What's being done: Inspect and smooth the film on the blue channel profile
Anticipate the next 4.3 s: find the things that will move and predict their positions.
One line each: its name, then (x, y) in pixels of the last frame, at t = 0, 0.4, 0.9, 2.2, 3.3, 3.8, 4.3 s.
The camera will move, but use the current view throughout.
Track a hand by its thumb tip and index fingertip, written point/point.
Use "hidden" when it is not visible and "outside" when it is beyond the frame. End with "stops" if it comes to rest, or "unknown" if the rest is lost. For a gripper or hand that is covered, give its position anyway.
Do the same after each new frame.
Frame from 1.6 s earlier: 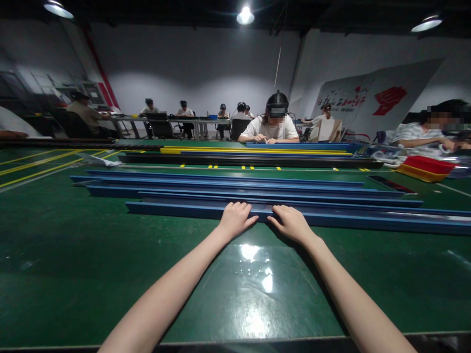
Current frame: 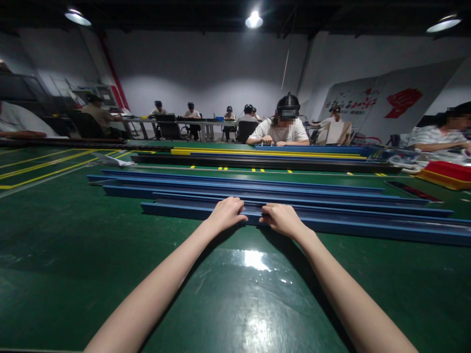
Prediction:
left hand: (246, 219)/(240, 214) (250, 222)/(243, 216) (249, 224)/(245, 218) (236, 223)/(231, 220) (224, 219)/(216, 216) (235, 221)/(227, 218) (229, 221)/(224, 217)
right hand: (262, 218)/(265, 219) (266, 220)/(270, 222) (273, 222)/(278, 224) (252, 222)/(256, 221) (248, 218)/(254, 218) (260, 220)/(266, 221) (261, 220)/(269, 221)

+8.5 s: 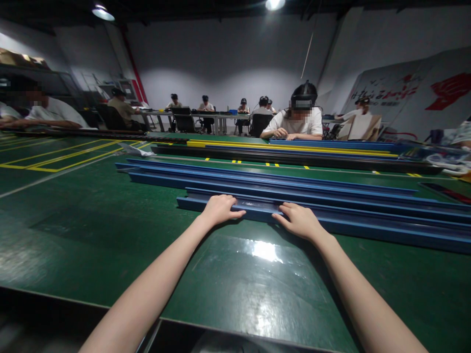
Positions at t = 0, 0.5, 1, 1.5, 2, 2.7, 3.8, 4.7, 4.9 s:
long blue channel profile: (339, 221) (339, 221) (339, 221) (339, 221) (339, 221) (329, 218) (326, 219) (329, 219) (330, 220)
left hand: (245, 212)/(235, 207) (244, 212)/(235, 207) (244, 212)/(235, 206) (245, 212)/(235, 207) (245, 212)/(235, 207) (232, 214)/(225, 206) (225, 210)/(217, 206) (228, 212)/(222, 206) (227, 212)/(221, 206)
right hand: (274, 214)/(279, 216) (274, 214)/(280, 216) (274, 214)/(280, 217) (274, 215)/(279, 216) (274, 214)/(280, 217) (257, 213)/(260, 214) (248, 211)/(253, 212) (257, 213)/(263, 215) (257, 213)/(263, 215)

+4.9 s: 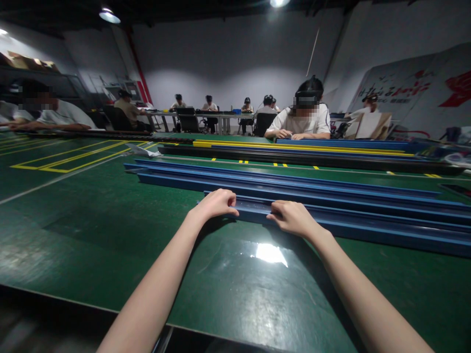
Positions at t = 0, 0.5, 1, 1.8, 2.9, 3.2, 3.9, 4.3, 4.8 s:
long blue channel profile: (350, 225) (349, 224) (349, 225) (348, 224) (346, 224) (345, 224) (343, 225) (340, 224) (339, 224)
left hand: (238, 215)/(231, 209) (240, 214)/(231, 209) (241, 214)/(228, 209) (233, 215)/(221, 208) (215, 214)/(210, 209) (215, 213)/(208, 209) (213, 215)/(209, 211) (212, 216)/(209, 211) (209, 215)/(205, 210)
right hand: (269, 216)/(275, 218) (268, 215)/(274, 218) (268, 215)/(273, 218) (258, 215)/(261, 214) (246, 215)/(250, 214) (246, 214)/(250, 215) (245, 216)/(250, 217) (241, 218)/(242, 216) (236, 217)/(237, 216)

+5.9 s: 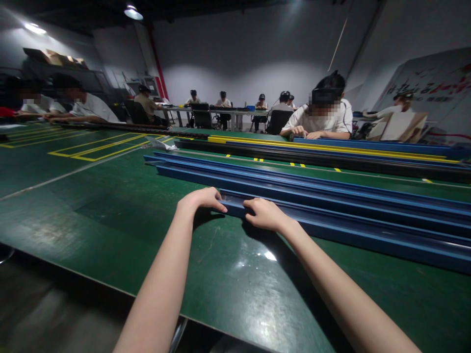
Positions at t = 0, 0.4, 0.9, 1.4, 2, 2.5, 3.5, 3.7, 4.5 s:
long blue channel profile: (367, 233) (371, 235) (397, 241) (417, 246) (422, 245) (396, 236) (363, 227) (348, 222) (320, 215)
left hand: (226, 212)/(219, 209) (232, 215)/(225, 210) (263, 223)/(257, 217) (293, 231)/(287, 224) (310, 228)/(305, 223) (277, 216)/(273, 214) (278, 215)/(276, 212) (263, 210)/(261, 206) (294, 213)/(293, 212)
right hand: (248, 214)/(245, 213) (251, 214)/(252, 215) (279, 221)/(280, 222) (321, 230)/(319, 231) (330, 229)/(329, 233) (323, 224)/(325, 224) (313, 220)/(313, 219) (337, 223)/(340, 224) (320, 220)/(324, 217)

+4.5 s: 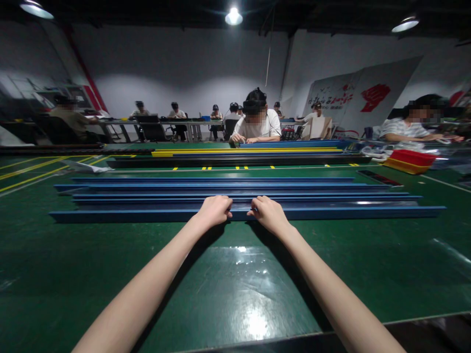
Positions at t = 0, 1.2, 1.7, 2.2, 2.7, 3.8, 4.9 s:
long blue channel profile: (248, 209) (238, 207) (239, 206) (243, 206) (240, 195) stops
left hand: (228, 213)/(228, 212) (231, 210)/(226, 209) (231, 198)/(228, 193) (225, 195)/(221, 196) (219, 188)/(218, 188) (218, 184)/(217, 185) (230, 180)/(228, 169)
right hand: (249, 213)/(253, 210) (275, 208)/(279, 208) (267, 209)/(271, 208) (261, 199)/(267, 196) (256, 189)/(260, 189) (254, 186)/(256, 185) (250, 179)/(250, 170)

